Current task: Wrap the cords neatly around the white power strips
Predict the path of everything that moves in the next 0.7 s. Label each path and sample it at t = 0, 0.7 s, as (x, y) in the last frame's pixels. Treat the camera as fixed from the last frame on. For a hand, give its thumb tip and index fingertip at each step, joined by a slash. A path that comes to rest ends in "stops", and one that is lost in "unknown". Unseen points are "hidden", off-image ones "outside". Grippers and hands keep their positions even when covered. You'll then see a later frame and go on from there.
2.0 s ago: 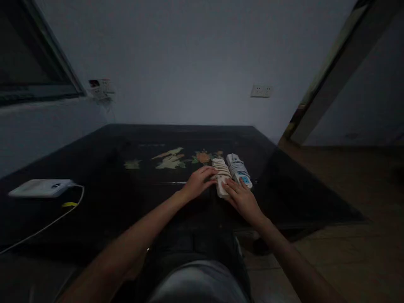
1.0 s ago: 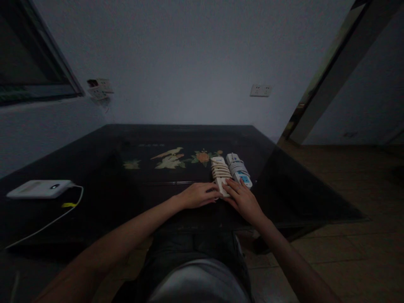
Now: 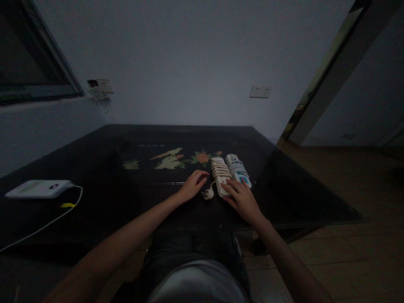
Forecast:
left hand: (207, 179)/(209, 176) (222, 170)/(220, 167)

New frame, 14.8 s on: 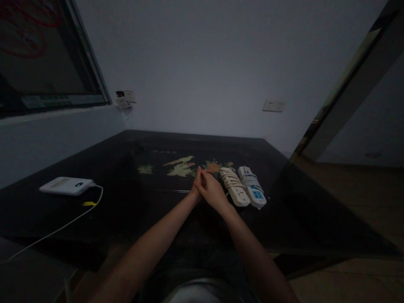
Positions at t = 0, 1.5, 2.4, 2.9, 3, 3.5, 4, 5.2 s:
cream-white power strip with cord: (234, 186) (221, 180) (207, 176) (201, 175) (198, 173) (196, 171) (194, 170) (202, 176)
left hand: (207, 169)/(214, 172) (225, 196)/(224, 200) (207, 175)/(206, 176) (197, 172)/(199, 171) (192, 169)/(194, 168) (191, 166)/(191, 164) unknown
right hand: (196, 182)/(197, 171) (222, 186)/(226, 174) (208, 186)/(208, 175) (206, 186)/(212, 170) (210, 183)/(218, 173) (212, 188)/(212, 185) (218, 178)/(219, 182) (213, 179)/(213, 180)

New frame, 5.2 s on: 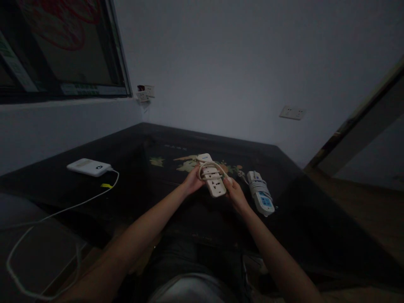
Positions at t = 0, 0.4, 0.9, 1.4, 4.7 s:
cream-white power strip with cord: (211, 175) (215, 172) (227, 166) (225, 167) (207, 169)
left hand: (203, 165)/(208, 166) (200, 158)/(208, 162) (224, 184)/(223, 180) (210, 167)/(210, 166) (186, 157)/(193, 161)
right hand: (223, 180)/(222, 181) (223, 181)/(225, 179) (231, 178)/(234, 178) (250, 171)/(248, 174) (262, 168)/(257, 171)

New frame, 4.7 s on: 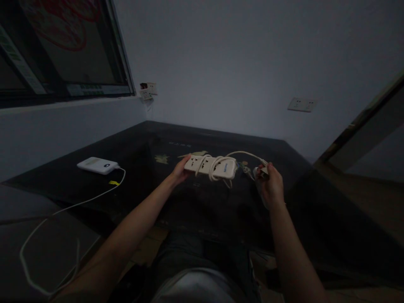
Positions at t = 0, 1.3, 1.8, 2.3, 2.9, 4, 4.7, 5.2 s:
cream-white power strip with cord: (211, 166) (208, 171) (214, 193) (210, 175) (208, 155) (209, 166) (193, 149) (209, 172)
left hand: (190, 153)/(196, 157) (195, 159)/(196, 164) (203, 168)/(204, 174) unknown
right hand: (269, 163)/(263, 167) (282, 165)/(268, 167) (271, 164)/(262, 165) (247, 170)/(244, 175) (223, 186)/(228, 186) (254, 170)/(252, 174) (237, 197)/(236, 196) (271, 173)/(266, 177)

